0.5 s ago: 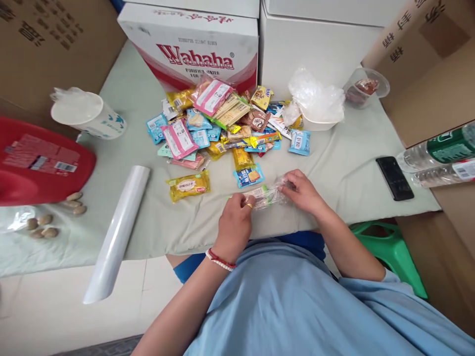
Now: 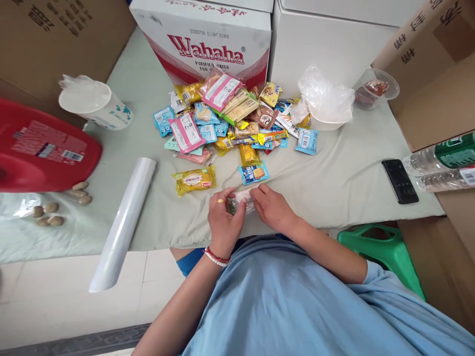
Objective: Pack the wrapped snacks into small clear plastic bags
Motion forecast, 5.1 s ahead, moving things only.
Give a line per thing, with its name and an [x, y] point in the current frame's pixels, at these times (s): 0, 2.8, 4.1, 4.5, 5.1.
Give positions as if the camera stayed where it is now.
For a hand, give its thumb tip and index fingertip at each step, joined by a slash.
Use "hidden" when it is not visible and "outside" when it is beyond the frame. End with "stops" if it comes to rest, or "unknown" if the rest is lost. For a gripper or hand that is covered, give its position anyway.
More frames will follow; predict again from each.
green-edged cracker pack wrapped in clear plastic: [243, 202] [385, 83] stops
clear plastic bag: hidden [334, 88] [236, 197] [246, 198] [236, 211]
left hand: [241, 199]/[235, 188] [228, 209]/[227, 207] unknown
right hand: [253, 200]/[249, 200] [348, 81]/[339, 82] [247, 196]/[254, 195] [263, 192]/[270, 196] [249, 226]/[249, 226]

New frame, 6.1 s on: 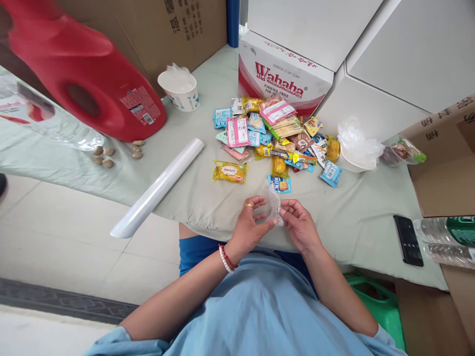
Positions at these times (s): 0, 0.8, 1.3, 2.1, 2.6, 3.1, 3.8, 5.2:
clear plastic bag: [272, 206] [276, 206] [279, 213] [280, 214] [267, 222] [261, 212] [285, 221] [281, 218]
left hand: [278, 220]/[266, 202] [268, 200]/[262, 198] [274, 201]/[266, 206] [255, 192]/[250, 208] [246, 187]/[237, 198] [277, 233]/[269, 236] [273, 213]/[270, 228] [255, 202]/[252, 211]
right hand: [279, 210]/[282, 206] [295, 213]/[293, 210] [298, 215]/[297, 212] [313, 211]/[315, 208] [308, 218]/[305, 216] [292, 221]/[291, 219] [306, 230]/[318, 201] [314, 189]/[312, 193]

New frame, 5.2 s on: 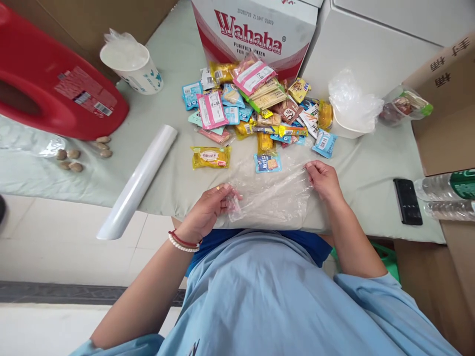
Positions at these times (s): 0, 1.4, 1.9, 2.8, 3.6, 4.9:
pink and white snack packet: [254, 76] [254, 76] [254, 76] [254, 76] [248, 74] [235, 62]
left hand: [236, 187]/[238, 196] [255, 193]/[261, 183] [244, 189]/[245, 173] [251, 194]/[246, 173] stops
right hand: [304, 163]/[303, 168] [304, 185]/[308, 178] [314, 166]/[312, 167] [281, 200]/[276, 201] [253, 83]/[251, 61] [265, 92]/[261, 79]

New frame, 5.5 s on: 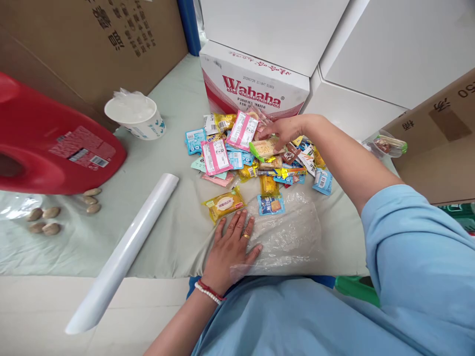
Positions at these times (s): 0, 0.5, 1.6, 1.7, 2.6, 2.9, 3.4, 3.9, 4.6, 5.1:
clear plastic bag: [284, 235] [284, 235] [284, 235] [284, 235] [284, 235] [284, 235] [274, 248] [270, 233] [274, 229] [281, 235]
green-edged cracker pack: [265, 148] [318, 169] [341, 223] [343, 223] [276, 242] [277, 243] [282, 242] [282, 242] [287, 238] [281, 239]
left hand: [260, 246]/[254, 220] [259, 248]/[253, 220] [263, 265]/[255, 220] [262, 265]/[255, 221] [261, 264]/[252, 219] [245, 263]/[249, 238] [239, 286]/[242, 272] [236, 238]/[231, 231] [274, 242]/[278, 231] [271, 242]/[271, 247]
right hand: [272, 152]/[260, 142] [318, 181]/[316, 171] [344, 236]/[339, 217] [349, 235]/[345, 217] [287, 252]/[276, 231] [287, 252]/[275, 229] [318, 284]/[306, 271] [315, 229]/[311, 219] [287, 210]/[284, 207] [292, 256]/[273, 248]

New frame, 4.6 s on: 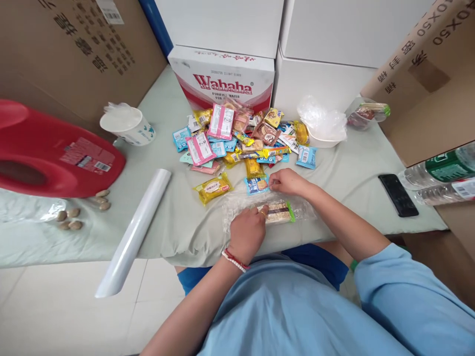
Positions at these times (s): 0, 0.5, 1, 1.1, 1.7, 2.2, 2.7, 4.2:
clear plastic bag: [267, 209] [271, 212] [266, 217] [268, 217] [267, 218] [268, 218] [279, 211] [267, 213]
green-edged cracker pack: [276, 213] [269, 213] [268, 217] [268, 217] [268, 218] [266, 218] [271, 211] [267, 209]
left hand: [262, 216]/[267, 207] [258, 215]/[259, 221] [232, 183]/[233, 190] [249, 191]/[246, 192] [235, 205]/[241, 202] [237, 227]/[228, 218] [268, 221]/[274, 216] [260, 210]/[256, 205]
right hand: [273, 187]/[270, 185] [278, 224]/[260, 220] [279, 228]/[260, 226] [280, 228]/[259, 226] [276, 227]/[261, 228] [275, 227]/[259, 227] [277, 229]/[265, 230] [275, 215]/[269, 214]

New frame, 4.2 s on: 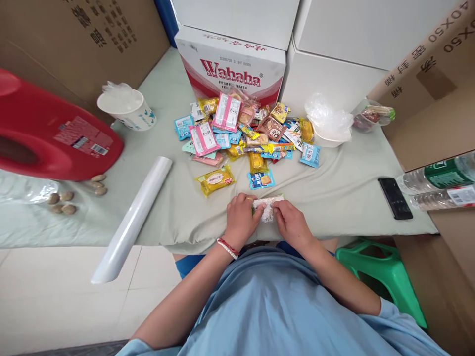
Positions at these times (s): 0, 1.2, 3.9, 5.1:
clear plastic bag: [268, 208] [289, 206] hidden [375, 104]
green-edged cracker pack: [268, 204] [289, 206] hidden [375, 104]
left hand: [261, 204]/[257, 199] [290, 218]/[286, 215] [227, 205]/[229, 202] [210, 230]/[213, 232]
right hand: [276, 210]/[270, 209] [298, 210]/[291, 214] unknown

